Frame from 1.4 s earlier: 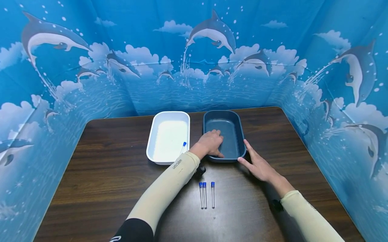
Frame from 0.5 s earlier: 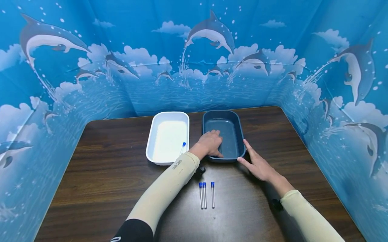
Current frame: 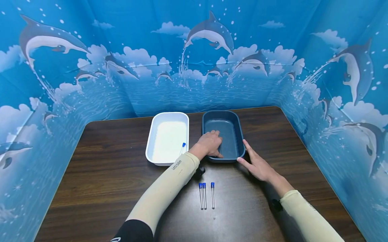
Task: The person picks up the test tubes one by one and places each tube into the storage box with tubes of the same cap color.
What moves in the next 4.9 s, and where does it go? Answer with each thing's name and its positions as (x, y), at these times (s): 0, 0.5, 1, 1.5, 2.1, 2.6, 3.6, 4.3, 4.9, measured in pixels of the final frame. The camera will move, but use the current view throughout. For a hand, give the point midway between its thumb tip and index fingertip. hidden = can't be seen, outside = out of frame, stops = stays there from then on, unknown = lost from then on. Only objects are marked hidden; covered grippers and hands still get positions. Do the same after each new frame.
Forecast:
left hand: (218, 150) (219, 149) (219, 149) (219, 144) (209, 147) (185, 150) (148, 155) stops

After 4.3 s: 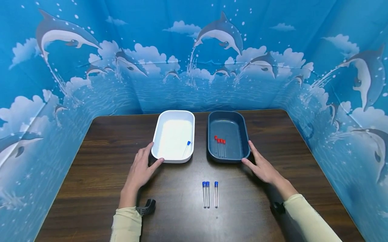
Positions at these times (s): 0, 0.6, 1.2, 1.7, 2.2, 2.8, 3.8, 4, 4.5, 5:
blue-capped test tube: (216, 194) (216, 194) (216, 194) (216, 194) (216, 194) (217, 194) (216, 192) (215, 186) (208, 172) (198, 156)

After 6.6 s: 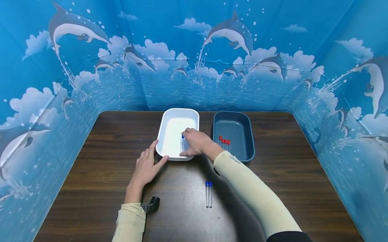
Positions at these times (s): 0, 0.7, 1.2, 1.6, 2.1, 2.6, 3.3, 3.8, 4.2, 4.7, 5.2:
right hand: (176, 144) (177, 147) (178, 149) (178, 149) (178, 150) (178, 150) (178, 149) (175, 147) (172, 145) (178, 144) (194, 157)

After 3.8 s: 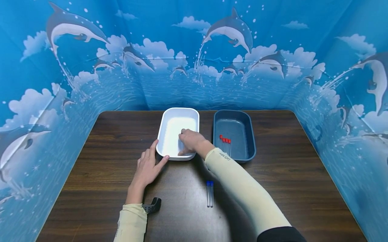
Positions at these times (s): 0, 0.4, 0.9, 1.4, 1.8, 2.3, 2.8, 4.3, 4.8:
right hand: (175, 147) (172, 145) (178, 144) (194, 157) (199, 170) (204, 185) (206, 193) (206, 194) (206, 187)

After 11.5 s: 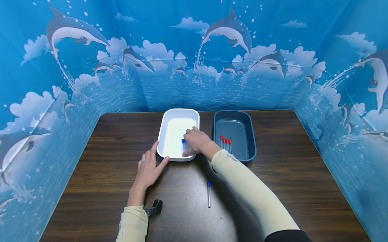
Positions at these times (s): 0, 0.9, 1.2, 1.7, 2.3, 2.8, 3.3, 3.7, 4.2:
right hand: (179, 147) (186, 146) (190, 151) (195, 181) (203, 194) (204, 194) (204, 195) (205, 197) (203, 191)

